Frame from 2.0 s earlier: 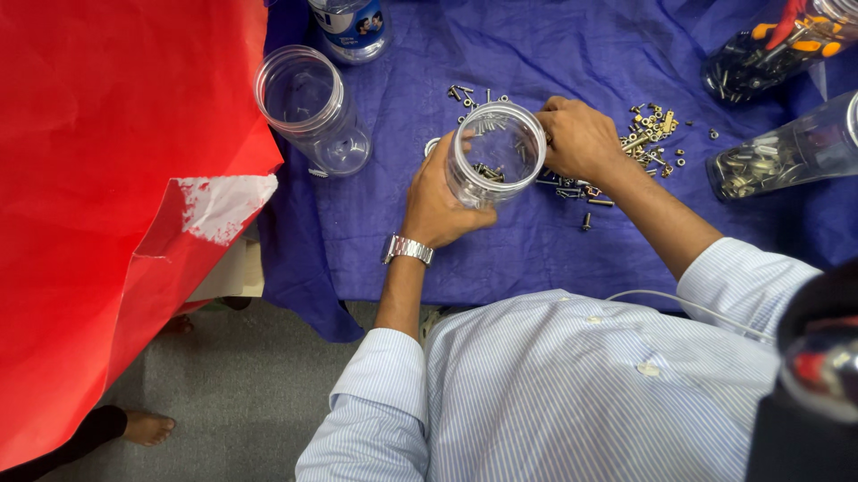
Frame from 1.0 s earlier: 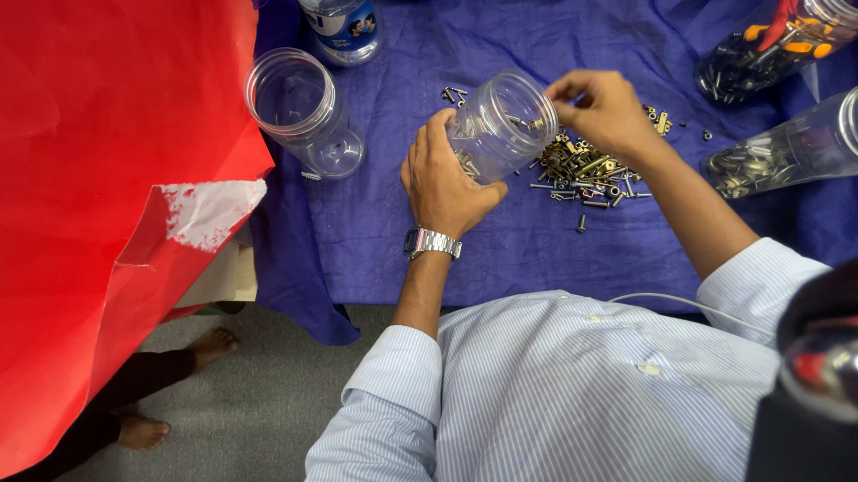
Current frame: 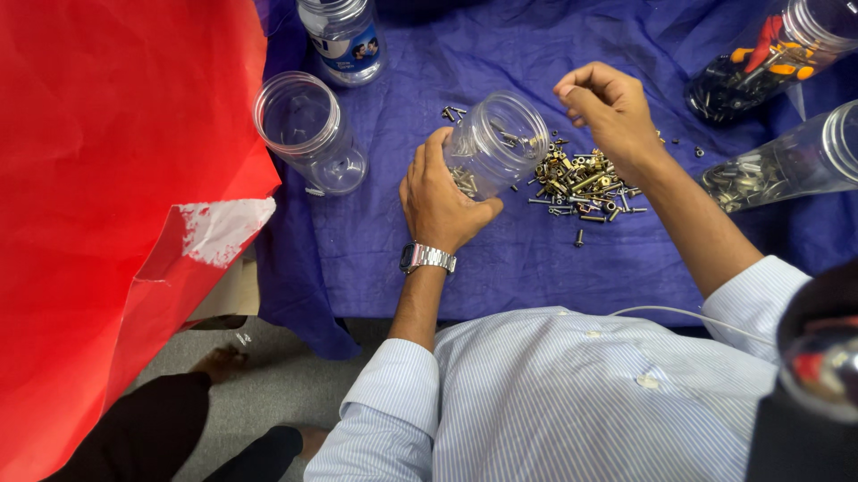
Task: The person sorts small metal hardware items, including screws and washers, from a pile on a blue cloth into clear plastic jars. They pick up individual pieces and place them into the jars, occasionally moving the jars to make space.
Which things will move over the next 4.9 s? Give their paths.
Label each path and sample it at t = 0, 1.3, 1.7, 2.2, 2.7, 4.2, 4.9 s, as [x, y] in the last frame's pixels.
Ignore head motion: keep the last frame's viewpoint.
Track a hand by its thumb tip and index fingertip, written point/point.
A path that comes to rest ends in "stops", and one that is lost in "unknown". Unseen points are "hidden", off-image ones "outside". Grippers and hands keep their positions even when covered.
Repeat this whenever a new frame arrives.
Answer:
clear plastic jar of screws: [493, 146] [484, 144] [482, 145] [487, 143] [461, 157] [497, 181] [497, 181]
left hand: [493, 198]/[449, 127] [491, 196]/[443, 127] [490, 196]/[441, 126] [492, 196]/[445, 126] [477, 199]/[420, 134] [416, 175]/[396, 148] [421, 167]/[410, 171]
right hand: [559, 93]/[553, 92] [503, 128]/[506, 112] [506, 124]/[510, 111] [533, 80]/[528, 72] [562, 151]/[557, 135] [505, 135]/[512, 121] [540, 104]/[535, 111]

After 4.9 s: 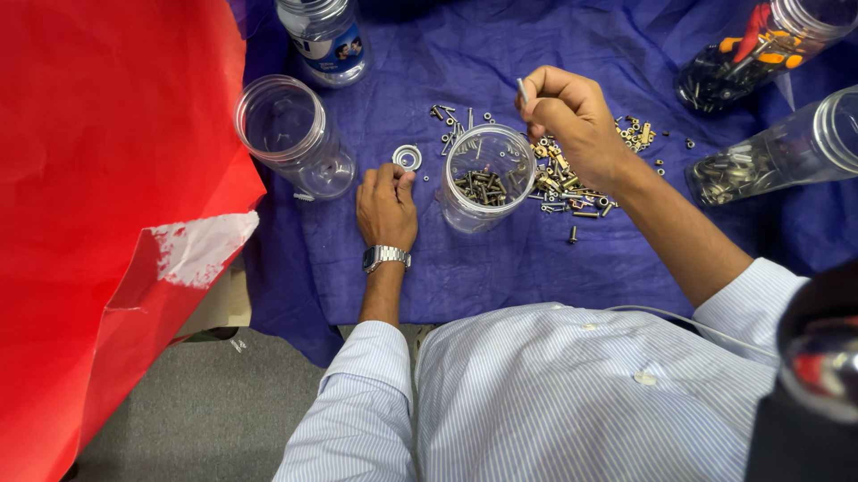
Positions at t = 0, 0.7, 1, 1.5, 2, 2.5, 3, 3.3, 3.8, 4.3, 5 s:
left hand: [413, 171]/[402, 175] [411, 170]/[401, 172] [409, 168]/[404, 160] [449, 161]/[439, 134] [457, 164]/[455, 156] [462, 164]/[456, 156] [466, 164]/[459, 139] [459, 156]/[451, 133] [429, 162]/[419, 141] [437, 166]/[424, 146] [436, 167]/[427, 151]
right hand: [531, 109]/[527, 116] [494, 142]/[496, 129] [474, 153]/[486, 138] [495, 163]/[491, 143] [496, 163]/[494, 133] [475, 162]/[471, 141] [498, 153]/[497, 131] [500, 156]/[503, 134] [535, 119]/[539, 127] [541, 136]/[533, 122] [557, 159]/[539, 145]

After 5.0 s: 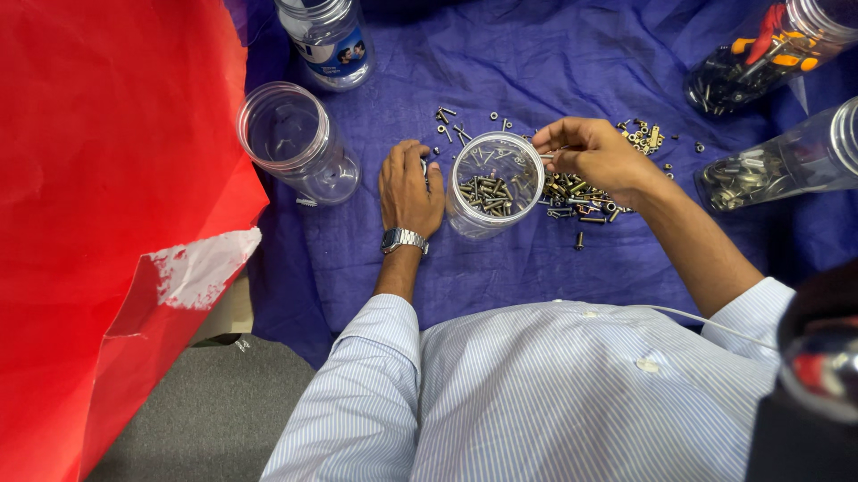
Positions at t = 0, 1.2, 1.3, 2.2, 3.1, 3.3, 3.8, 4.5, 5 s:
large silver washer: [422, 169] [413, 163] [417, 159] [507, 134] outside hidden hidden hidden hidden
left hand: [433, 166]/[424, 150] [427, 171]/[399, 145] [430, 169]/[401, 144] [458, 164]/[429, 122] [449, 170]/[436, 150] stops
right hand: [554, 157]/[536, 143] [515, 150]/[510, 141] [506, 161]/[504, 151] [521, 155]/[518, 143] outside outside [783, 139]/[779, 145] [507, 148]/[497, 123] [517, 142]/[513, 128]

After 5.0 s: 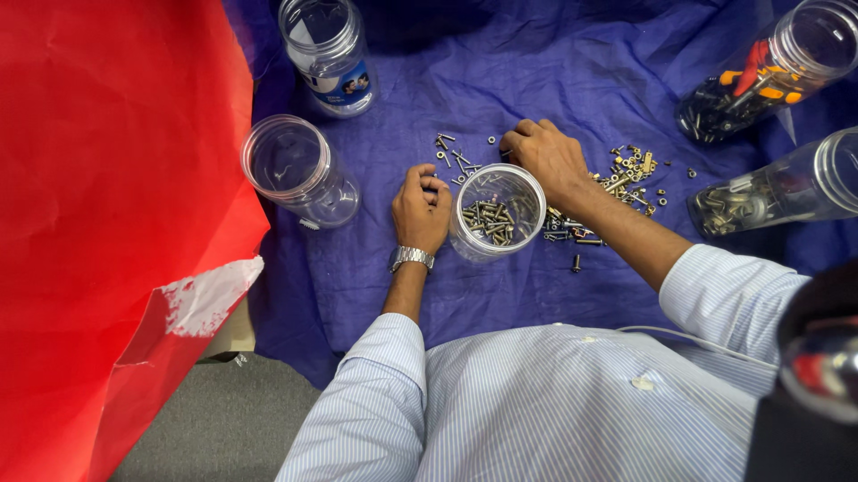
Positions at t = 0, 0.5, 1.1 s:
right hand: [510, 162]/[506, 148] [503, 166]/[510, 146] [519, 150]/[522, 139]

